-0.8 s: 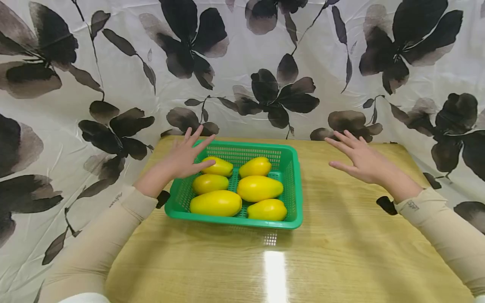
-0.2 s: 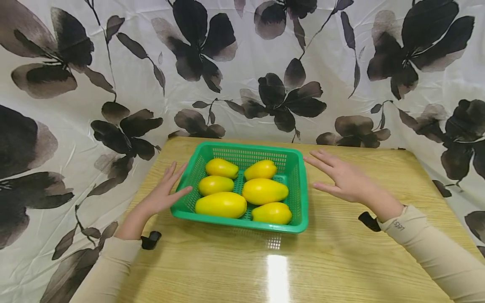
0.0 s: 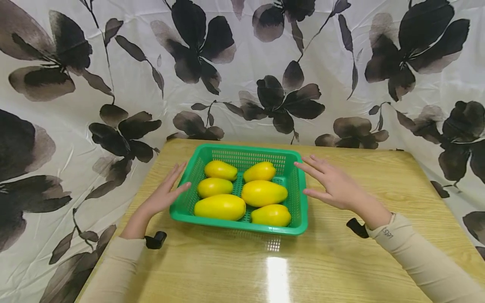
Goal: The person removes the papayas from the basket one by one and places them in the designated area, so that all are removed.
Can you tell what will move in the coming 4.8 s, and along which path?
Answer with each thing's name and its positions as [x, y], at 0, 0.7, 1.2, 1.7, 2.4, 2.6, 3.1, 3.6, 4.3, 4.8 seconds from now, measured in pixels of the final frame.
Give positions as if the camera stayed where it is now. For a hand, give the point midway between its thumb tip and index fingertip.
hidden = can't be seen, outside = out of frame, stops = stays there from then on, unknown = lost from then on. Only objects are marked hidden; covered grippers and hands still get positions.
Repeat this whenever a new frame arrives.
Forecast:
small yellow papaya: [271, 216] [271, 216] [271, 216] [270, 216] [270, 216] [270, 216] [269, 210] [275, 203] [303, 195] [320, 187]
right hand: [291, 178] [266, 202] [258, 211] [258, 216] [257, 215] [258, 216] [257, 210] [261, 204] [287, 196] [305, 186]

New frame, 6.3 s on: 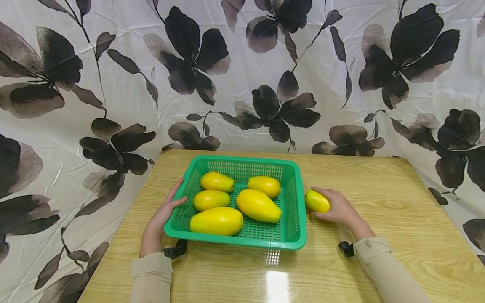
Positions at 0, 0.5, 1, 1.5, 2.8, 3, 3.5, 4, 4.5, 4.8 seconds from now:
right hand: [304, 200] [303, 200] [306, 197] [307, 185] [257, 201] [252, 204] [257, 199] [244, 188] [231, 190] [231, 198]

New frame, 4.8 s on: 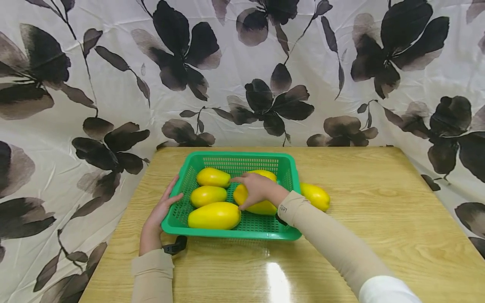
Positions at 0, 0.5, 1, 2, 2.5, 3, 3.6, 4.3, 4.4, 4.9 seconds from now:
large yellow papaya: [255, 199] [255, 203] [254, 202] [258, 187] [276, 187] [306, 185] [343, 188] [353, 196] [352, 198] [349, 204]
right hand: [228, 193] [231, 202] [231, 201] [233, 187] [250, 185] [279, 182] [314, 180] [326, 186] [326, 187] [324, 193]

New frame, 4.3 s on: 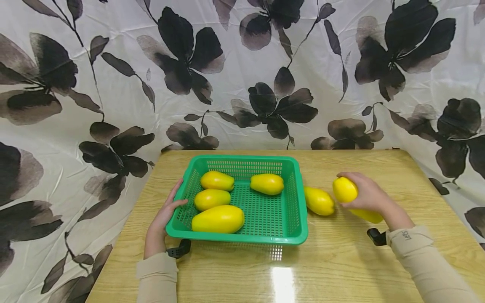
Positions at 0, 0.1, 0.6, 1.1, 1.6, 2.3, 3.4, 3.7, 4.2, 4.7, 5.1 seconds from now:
large yellow papaya: [357, 200] [357, 202] [354, 208] [352, 209] stops
right hand: [329, 190] [329, 191] [328, 197] [327, 198] [325, 193] [304, 172] [245, 157] [240, 162] [241, 172] [243, 185] [243, 189]

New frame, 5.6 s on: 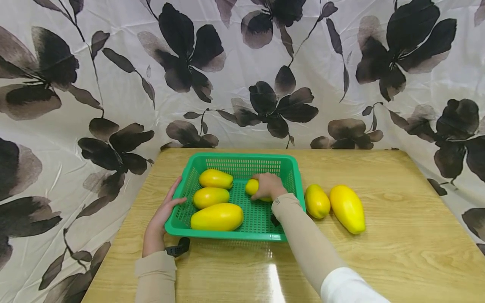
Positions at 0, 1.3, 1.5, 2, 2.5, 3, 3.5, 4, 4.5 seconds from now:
small yellow papaya: [260, 189] [257, 172] [264, 173] [295, 180] [322, 193] [322, 212] [317, 217] stops
right hand: [244, 188] [240, 171] [247, 174] [276, 180] [303, 191] [306, 210] [301, 214] stops

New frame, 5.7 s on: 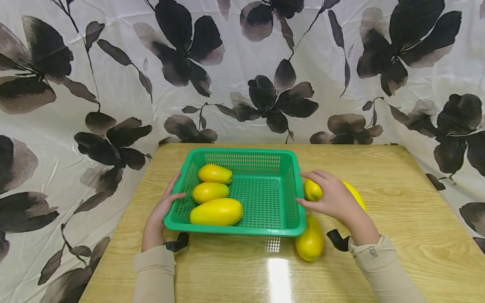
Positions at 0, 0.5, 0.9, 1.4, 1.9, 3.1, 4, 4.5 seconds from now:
large elongated yellow papaya: [217, 212] [217, 212] [217, 212] [217, 212] [217, 213] [222, 215] [235, 211] [236, 203]
right hand: [290, 187] [251, 175] [231, 178] [211, 191] [197, 206] [202, 216] [216, 210] [216, 203]

